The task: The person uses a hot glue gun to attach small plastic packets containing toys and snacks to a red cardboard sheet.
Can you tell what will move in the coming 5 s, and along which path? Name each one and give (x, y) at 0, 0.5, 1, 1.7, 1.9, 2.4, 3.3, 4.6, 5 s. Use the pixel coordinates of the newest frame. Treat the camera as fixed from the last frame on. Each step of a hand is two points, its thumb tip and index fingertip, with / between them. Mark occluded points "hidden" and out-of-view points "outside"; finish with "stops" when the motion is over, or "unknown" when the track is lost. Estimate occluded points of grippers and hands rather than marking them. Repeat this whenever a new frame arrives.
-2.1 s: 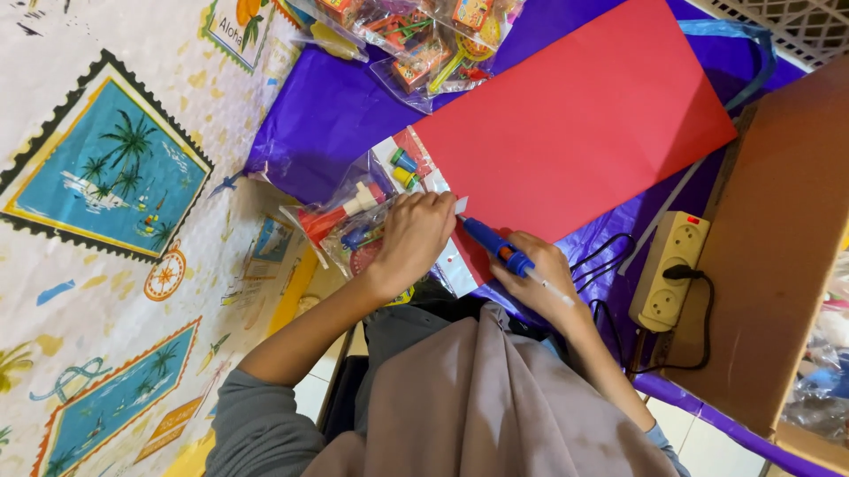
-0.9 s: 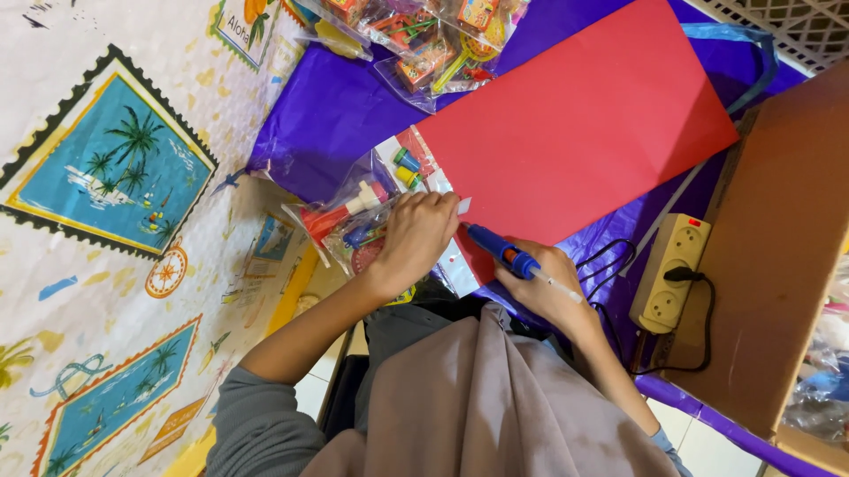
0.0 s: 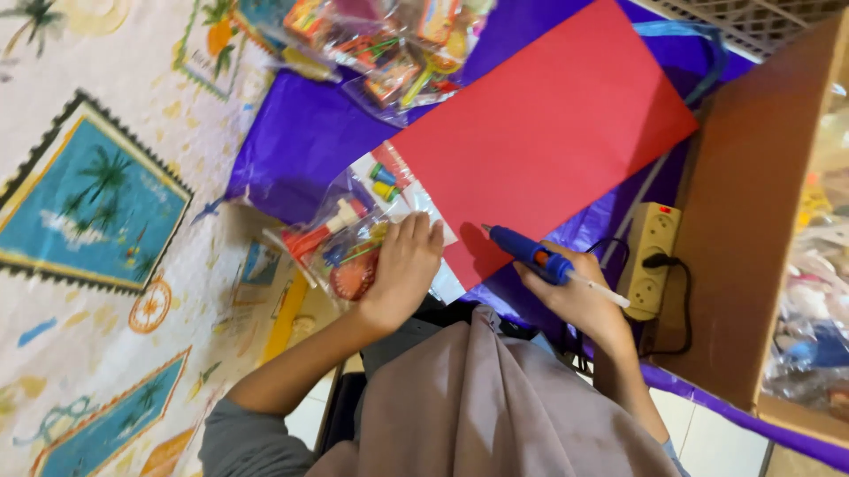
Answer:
blue hot glue gun: (533, 254) (716, 298) outside outside outside outside (509, 272) (491, 270) (491, 271)
toy packet with red strainer: (361, 262) (380, 253) (380, 253) (380, 253) (380, 253) (380, 253) (358, 265) stops
left hand: (435, 238)/(439, 227) (448, 262)/(438, 221) (445, 254)/(426, 233) (419, 238)/(407, 228) (423, 241)/(406, 225) (432, 248)/(419, 233) (437, 236)/(434, 239) (441, 238)/(441, 235) (444, 239)/(441, 237)
right hand: (517, 274)/(531, 273) (680, 283)/(678, 276) outside outside outside outside (506, 294)/(505, 284) (483, 285)/(500, 281) (483, 290)/(498, 283)

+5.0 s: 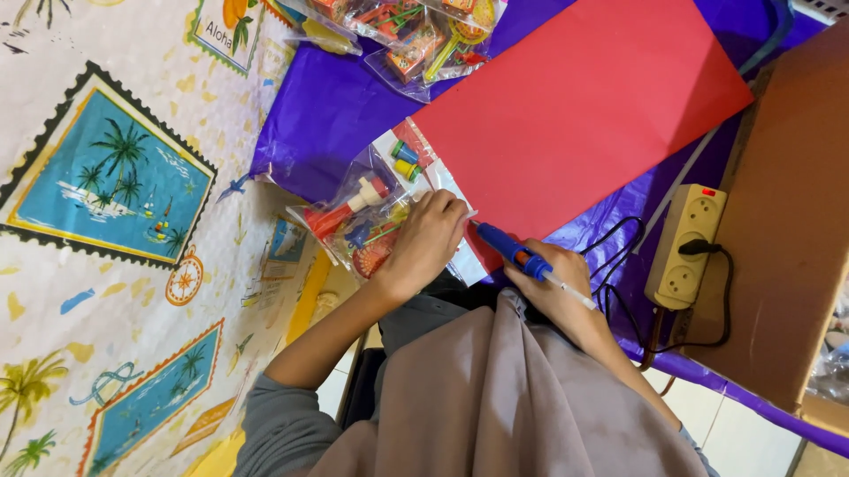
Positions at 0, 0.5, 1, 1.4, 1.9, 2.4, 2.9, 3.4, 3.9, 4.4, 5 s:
blue hot glue gun: (515, 252) (514, 253) (512, 248) (513, 246) (547, 247) (567, 216) (580, 205) (581, 198) (594, 174) (593, 190) (593, 190)
left hand: (466, 217)/(463, 215) (463, 219)/(461, 219) (461, 227)/(463, 220) (457, 234)/(467, 218) (456, 239)/(466, 225) (464, 242)/(470, 222) (471, 243)/(470, 224) (473, 245)/(474, 231) (463, 212)/(455, 198) (457, 206)/(453, 191) (453, 204)/(453, 187)
right hand: (505, 270)/(522, 264) (506, 271)/(520, 263) (500, 267)/(517, 259) (501, 265)/(518, 254) (538, 273)/(551, 260) (562, 259)/(575, 231) (579, 250)/(592, 221) (581, 240)/(600, 210) (558, 232)/(562, 193) (486, 238)/(465, 207) (495, 242)/(473, 215)

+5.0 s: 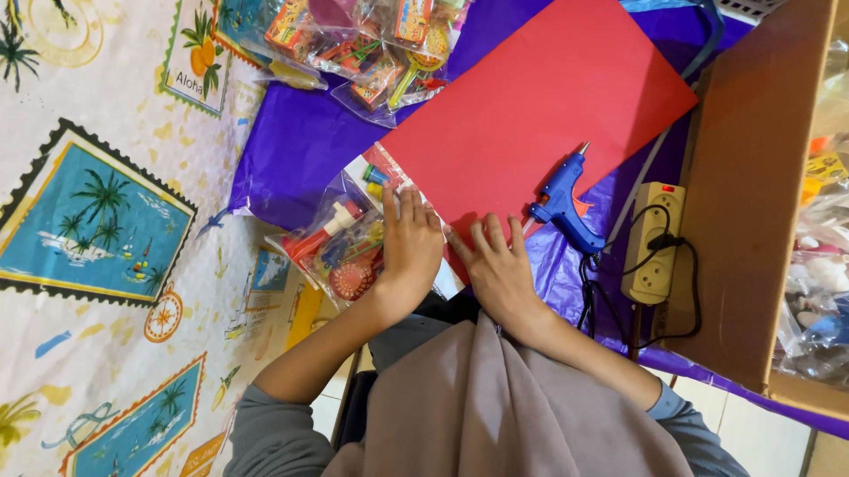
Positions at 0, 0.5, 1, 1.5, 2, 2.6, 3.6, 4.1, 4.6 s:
toy packet with dark blue funnel: (826, 338) (826, 338) (826, 338) (826, 338) (826, 338) (826, 338) (826, 338) (826, 338) outside
left hand: (430, 223)/(429, 206) (421, 221)/(429, 208) (425, 223)/(429, 206) (418, 228)/(429, 209) (437, 225)/(428, 212) (553, 282)/(570, 253) (794, 337)/(824, 316) (712, 362)/(771, 318) (722, 367)/(786, 322)
right hand: (474, 255)/(450, 231) (468, 255)/(444, 228) (470, 256)/(446, 233) (476, 263)/(456, 242) (500, 279)/(486, 258) (595, 312)/(575, 277) (846, 327)/outside (843, 295)/(825, 267) (810, 286)/(813, 282)

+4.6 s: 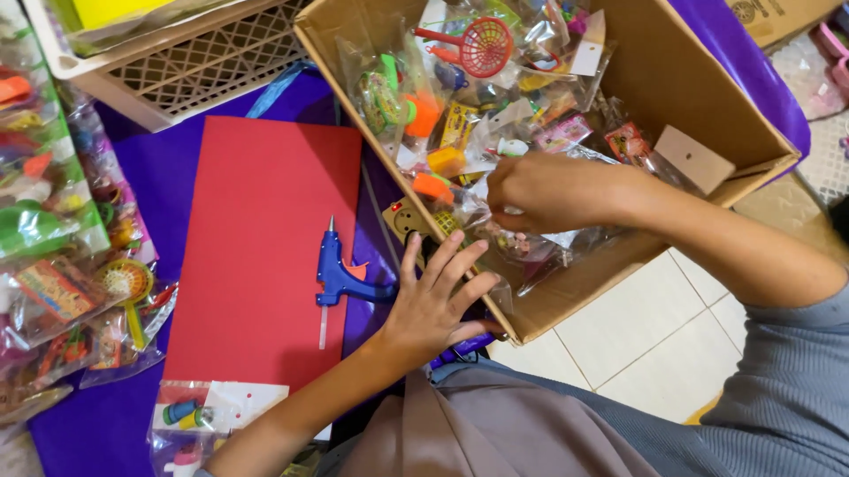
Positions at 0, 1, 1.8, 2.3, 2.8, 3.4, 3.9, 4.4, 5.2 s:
toy packet with dark blue funnel: (557, 238) (328, 368) (355, 372) (454, 260) (583, 197) (563, 235) stops
toy packet with orange camera: (432, 187) (432, 187) (432, 187) (432, 187) (432, 187) (432, 187) (437, 183) (441, 215) (334, 354)
left hand: (504, 330)/(498, 271) (348, 383)/(326, 336) (344, 405)/(331, 391) (348, 394)/(349, 382) (393, 328)/(385, 304) (471, 299)/(455, 243) (477, 307)/(456, 244) (437, 328)/(419, 252) (298, 354)/(304, 309)
right hand: (498, 224)/(504, 212) (258, 392)/(291, 380) (329, 381)/(333, 368) (450, 232)/(440, 227) (550, 182)/(548, 177) (462, 223)/(451, 200) (464, 214)/(463, 205) (464, 247)/(465, 240) (343, 365)/(330, 323)

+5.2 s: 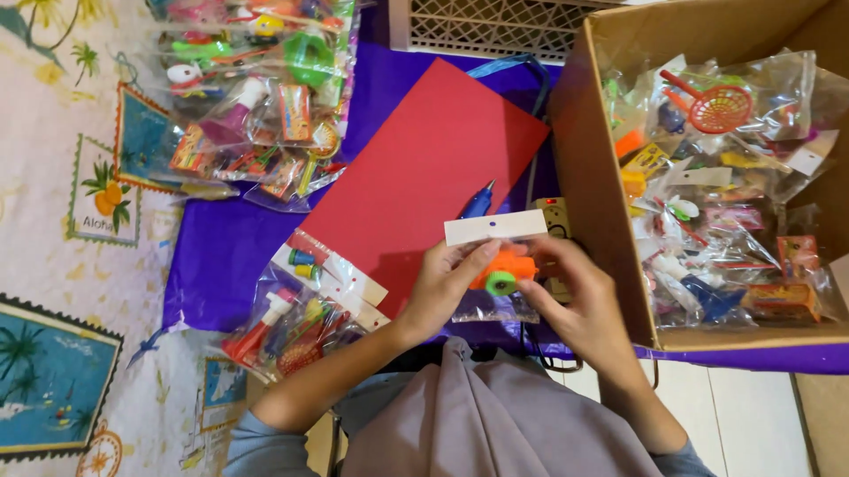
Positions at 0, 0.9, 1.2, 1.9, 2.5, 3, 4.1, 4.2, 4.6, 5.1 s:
blue hot glue gun: (478, 205) (478, 205) (478, 205) (474, 224) (456, 271) (431, 292) (416, 294) stops
toy packet with orange camera: (501, 270) (465, 292) (453, 294) (327, 321) (352, 363) (368, 386) stops
left hand: (499, 247)/(504, 221) (465, 261)/(472, 254) (452, 266)/(456, 259) (327, 281)/(315, 263) (366, 310)/(360, 287) (386, 330)/(375, 303) stops
right hand: (519, 278)/(530, 240) (471, 283)/(478, 278) (469, 291)/(470, 290) (480, 256)/(487, 217) (450, 293)/(453, 272) (426, 309)/(430, 300) (414, 308)/(426, 302) stops

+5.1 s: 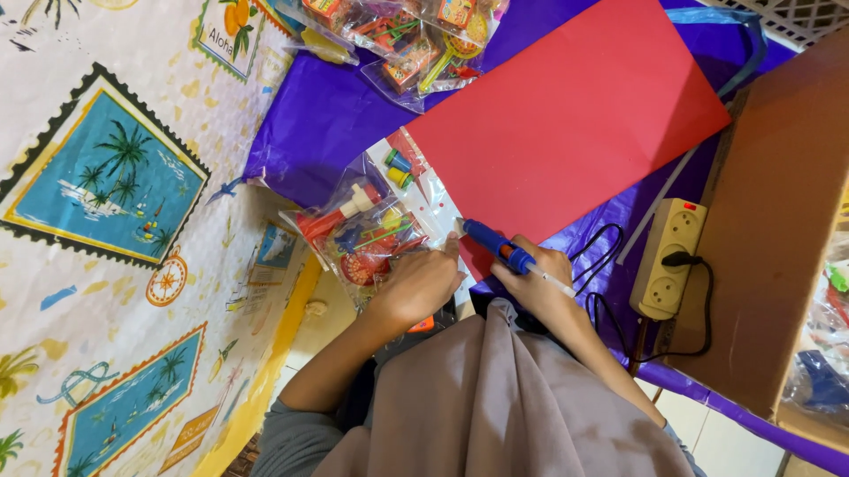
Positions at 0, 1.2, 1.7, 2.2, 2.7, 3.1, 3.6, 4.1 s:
blue hot glue gun: (500, 248) (498, 253) (501, 248) (511, 255) (528, 243) stops
toy packet with orange camera: (422, 321) (421, 319) (423, 318) (418, 315) (450, 256) (457, 257) (401, 261) (403, 261)
left hand: (457, 277)/(449, 241) (458, 277)/(448, 240) (459, 273)/(447, 239) (457, 268)/(449, 239) (452, 234)/(451, 211) (458, 240)/(454, 215) (464, 240)/(453, 228) (451, 246)/(448, 227)
right hand: (494, 263)/(513, 260) (499, 273)/(513, 261) (499, 268)/(512, 252) (508, 274)/(521, 255) (516, 257)/(524, 250) stops

